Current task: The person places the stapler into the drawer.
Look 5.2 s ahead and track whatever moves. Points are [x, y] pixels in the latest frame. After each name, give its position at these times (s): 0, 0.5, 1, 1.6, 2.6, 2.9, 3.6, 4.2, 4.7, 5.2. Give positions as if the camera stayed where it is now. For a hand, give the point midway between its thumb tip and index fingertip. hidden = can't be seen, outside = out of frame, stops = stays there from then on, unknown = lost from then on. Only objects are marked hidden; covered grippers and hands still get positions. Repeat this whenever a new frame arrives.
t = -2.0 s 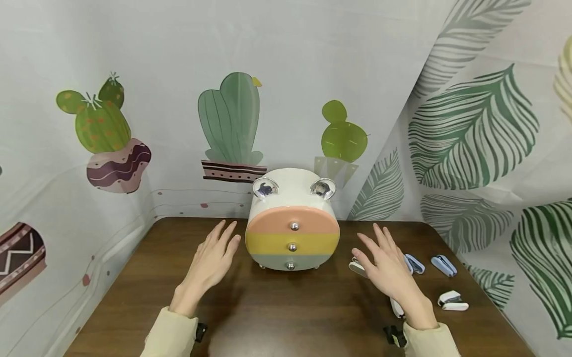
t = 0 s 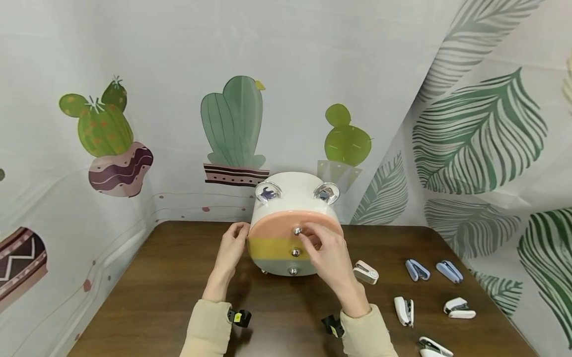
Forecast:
peach drawer with silver knob: [296, 225] [295, 225] [296, 229] [297, 239] [299, 252] stops
right hand: [300, 233] [295, 233] [295, 236] [297, 254] [299, 275] [300, 275] [332, 269] [375, 246] [376, 253] [368, 265]

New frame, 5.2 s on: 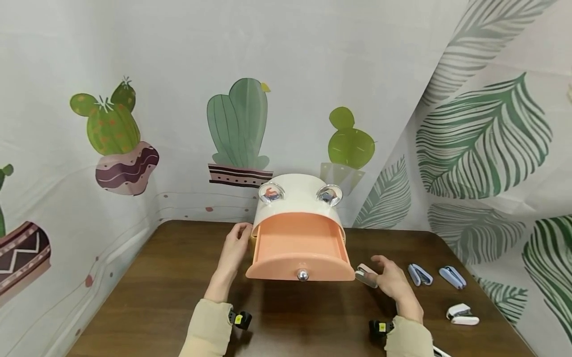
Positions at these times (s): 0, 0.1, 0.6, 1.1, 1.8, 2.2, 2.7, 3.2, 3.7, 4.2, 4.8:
pale pink mini stapler: [367, 276] [367, 275] [368, 272] [367, 268] [381, 251] [385, 244] [383, 238] [362, 230] [320, 232] [298, 242] [279, 246]
right hand: [370, 268] [369, 270] [368, 275] [369, 272] [382, 253] [385, 245] [382, 239] [361, 233] [318, 236] [297, 244] [278, 250]

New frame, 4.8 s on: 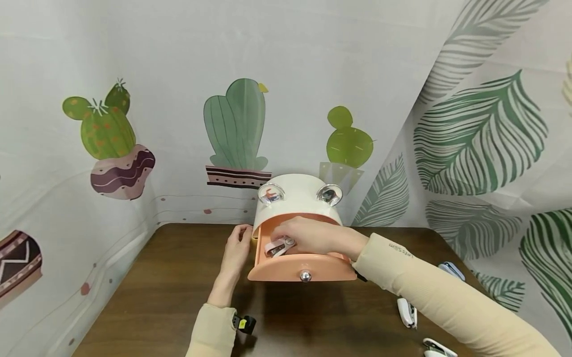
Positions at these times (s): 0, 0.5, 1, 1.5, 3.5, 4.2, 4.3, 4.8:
white mini stapler: [439, 349] [439, 349] [439, 349] [439, 349] [437, 347] [417, 307] [411, 299] [379, 255]
right hand: [279, 251] [280, 241] [310, 226] [368, 237] [433, 352] [411, 314] [404, 304] [373, 259]

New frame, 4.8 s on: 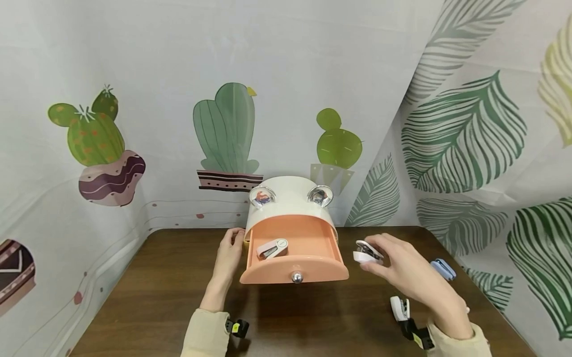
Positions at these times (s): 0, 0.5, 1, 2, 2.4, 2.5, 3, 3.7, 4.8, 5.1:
white mini stapler: [368, 253] [334, 232] [310, 232] [294, 236] [294, 237] [294, 238] [298, 239] stops
right hand: [363, 258] [329, 239] [305, 237] [296, 241] [295, 241] [295, 241] [304, 233] [364, 250] [395, 296] [396, 302]

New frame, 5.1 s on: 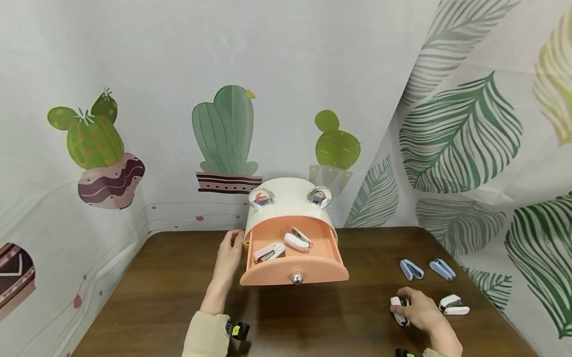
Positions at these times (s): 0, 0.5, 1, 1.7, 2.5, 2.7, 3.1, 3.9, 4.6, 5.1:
white mini stapler: [399, 311] [399, 310] [399, 304] [403, 281] [366, 241] [351, 235] [325, 231] [315, 239] [311, 244] [313, 244]
right hand: [396, 302] [395, 303] [396, 297] [399, 273] [365, 236] [350, 230] [323, 231] [311, 240] [307, 243] [308, 238]

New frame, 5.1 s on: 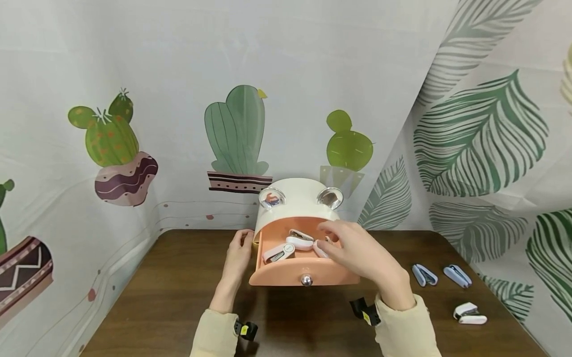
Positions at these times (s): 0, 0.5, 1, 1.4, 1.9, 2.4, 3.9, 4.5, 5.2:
peach drawer with silver knob: [304, 261] [304, 261] [304, 261] [302, 261] [302, 260] [301, 250] [301, 230] stops
right hand: [319, 239] [333, 262] [313, 287] [307, 287] [301, 282] [300, 268] [303, 242] [303, 256] [297, 260]

